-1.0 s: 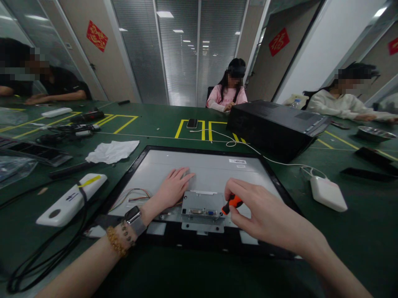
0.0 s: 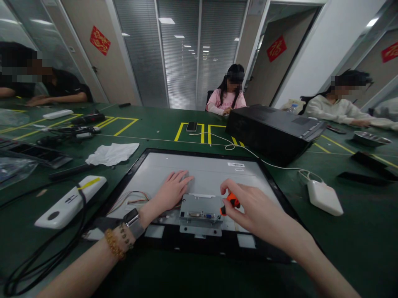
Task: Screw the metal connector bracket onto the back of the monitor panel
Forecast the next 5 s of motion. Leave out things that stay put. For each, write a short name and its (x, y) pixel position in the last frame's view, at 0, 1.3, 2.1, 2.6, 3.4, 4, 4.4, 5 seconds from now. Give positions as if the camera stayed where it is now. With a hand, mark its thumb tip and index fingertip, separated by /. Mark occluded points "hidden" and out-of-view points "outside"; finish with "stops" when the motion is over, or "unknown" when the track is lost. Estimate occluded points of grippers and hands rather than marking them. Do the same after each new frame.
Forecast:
right hand: (224, 201)/(221, 198) (222, 204)/(221, 210) (221, 194)/(226, 200) (223, 197)/(230, 206) (226, 202)/(232, 207) (231, 205)/(233, 209) (227, 204)/(230, 206) (231, 213)/(231, 213)

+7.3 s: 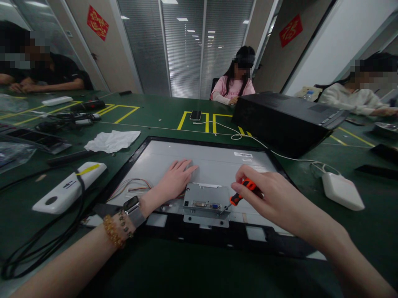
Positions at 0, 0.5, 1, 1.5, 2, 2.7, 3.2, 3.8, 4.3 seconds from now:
right hand: (233, 186)/(238, 189) (234, 183)/(237, 188) (240, 194)/(238, 195) (229, 192)/(235, 190) (236, 193)/(232, 192) (242, 195)/(234, 193) (244, 204)/(233, 203) (237, 193)/(236, 196) (235, 188)/(228, 182)

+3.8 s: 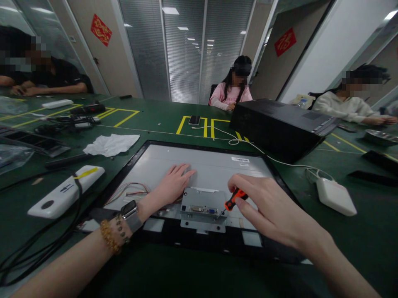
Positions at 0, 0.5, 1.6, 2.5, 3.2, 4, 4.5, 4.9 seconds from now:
orange and black screwdriver: (233, 200) (230, 195) (232, 199) (206, 204) (201, 200) (208, 197) (208, 204) (209, 198)
right hand: (232, 198)/(232, 201) (230, 193)/(224, 187) (231, 198)/(229, 194) (209, 206)/(196, 187) (216, 199)/(196, 183) (221, 194)/(204, 182) (219, 205)/(204, 201) (220, 206)/(201, 188)

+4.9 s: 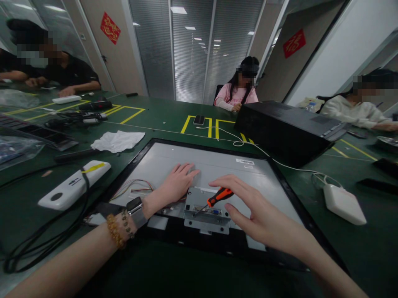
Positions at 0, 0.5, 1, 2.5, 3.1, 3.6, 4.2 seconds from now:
orange and black screwdriver: (216, 199) (218, 204) (220, 204) (218, 199) (219, 202) (218, 208) (220, 205)
right hand: (227, 207)/(208, 188) (215, 206)/(221, 201) (225, 200)/(219, 193) (219, 198)/(219, 194) (224, 201)/(219, 199) (214, 205)/(220, 211) (219, 201)/(220, 205)

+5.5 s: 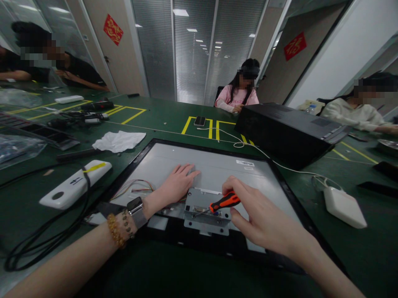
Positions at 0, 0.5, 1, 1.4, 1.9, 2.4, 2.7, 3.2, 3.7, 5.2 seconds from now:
orange and black screwdriver: (220, 204) (219, 204) (219, 204) (221, 207) (220, 203) (220, 207) (226, 204) (235, 199) (233, 199) (237, 200)
right hand: (234, 210)/(223, 202) (217, 205)/(223, 206) (225, 209)/(217, 201) (219, 203)/(221, 203) (223, 204)/(221, 201) (215, 208)/(220, 204) (223, 202)/(225, 196) (231, 188)/(234, 192) (228, 189)/(230, 192) (231, 188)/(235, 196)

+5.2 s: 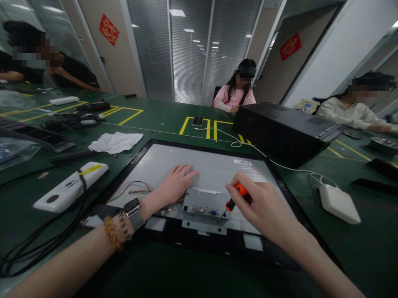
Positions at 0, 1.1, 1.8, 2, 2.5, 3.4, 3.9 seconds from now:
right hand: (228, 187)/(232, 195) (229, 196)/(233, 202) (231, 198)/(231, 200) (228, 194)/(232, 201) (230, 191)/(237, 198) (235, 199)/(231, 194) (229, 191)/(231, 192)

